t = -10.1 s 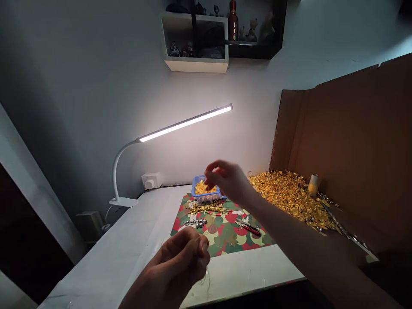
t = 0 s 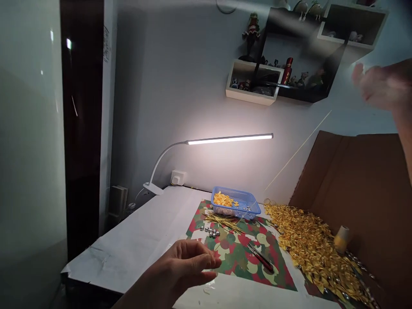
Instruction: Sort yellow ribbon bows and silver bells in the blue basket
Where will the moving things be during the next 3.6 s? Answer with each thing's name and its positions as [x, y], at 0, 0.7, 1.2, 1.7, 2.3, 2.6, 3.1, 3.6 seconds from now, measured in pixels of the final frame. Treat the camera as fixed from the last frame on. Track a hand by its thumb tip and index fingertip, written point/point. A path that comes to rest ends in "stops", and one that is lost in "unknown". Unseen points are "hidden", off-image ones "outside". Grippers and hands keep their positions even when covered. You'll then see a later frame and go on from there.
needle with yellow thread: [290, 160] [260, 269] [248, 263] [242, 262] [241, 267] [240, 260] [233, 270] [238, 260]
left hand: [217, 254]/[213, 261] [253, 267]/[249, 277] [249, 255]/[249, 272] [243, 261]/[238, 258] [239, 254]/[235, 275] [235, 245]/[234, 264] [229, 253]/[228, 264] unknown

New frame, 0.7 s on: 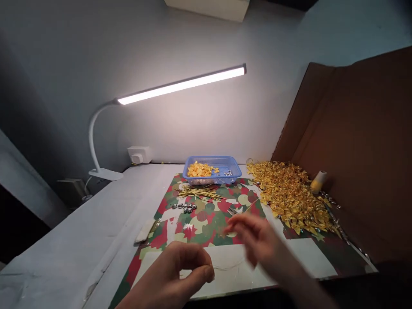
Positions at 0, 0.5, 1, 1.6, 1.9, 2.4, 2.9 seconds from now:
needle with yellow thread: [225, 267] [215, 253] [207, 254] [206, 260] [203, 254] [195, 270] [193, 269]
left hand: [216, 267]/[212, 278] [214, 246]/[215, 265] [205, 257]/[202, 251] [201, 248]/[197, 274] [193, 242]/[193, 265] [186, 253]/[184, 267] unknown
right hand: [240, 216]/[236, 221] [217, 258]/[209, 265] [212, 250]/[210, 261] [216, 257]/[214, 270] [214, 266]/[205, 259] [204, 273]/[198, 282] [199, 261]/[192, 279]

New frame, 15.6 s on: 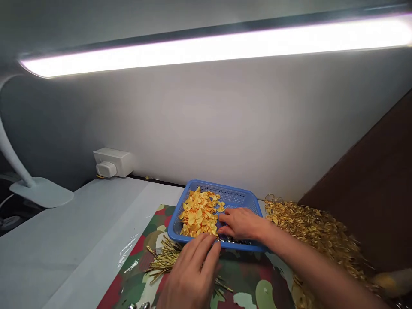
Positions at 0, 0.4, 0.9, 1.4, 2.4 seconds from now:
handful of silver bells: [233, 239] hidden hidden hidden outside
left hand: [210, 260]/[219, 244] [213, 244]/[222, 235] [212, 242]/[221, 237] [211, 241]/[221, 237] outside
right hand: [220, 232]/[221, 223] [223, 237]/[225, 228] [232, 241]/[231, 237] [227, 245]/[233, 248] [166, 275]/[154, 305]

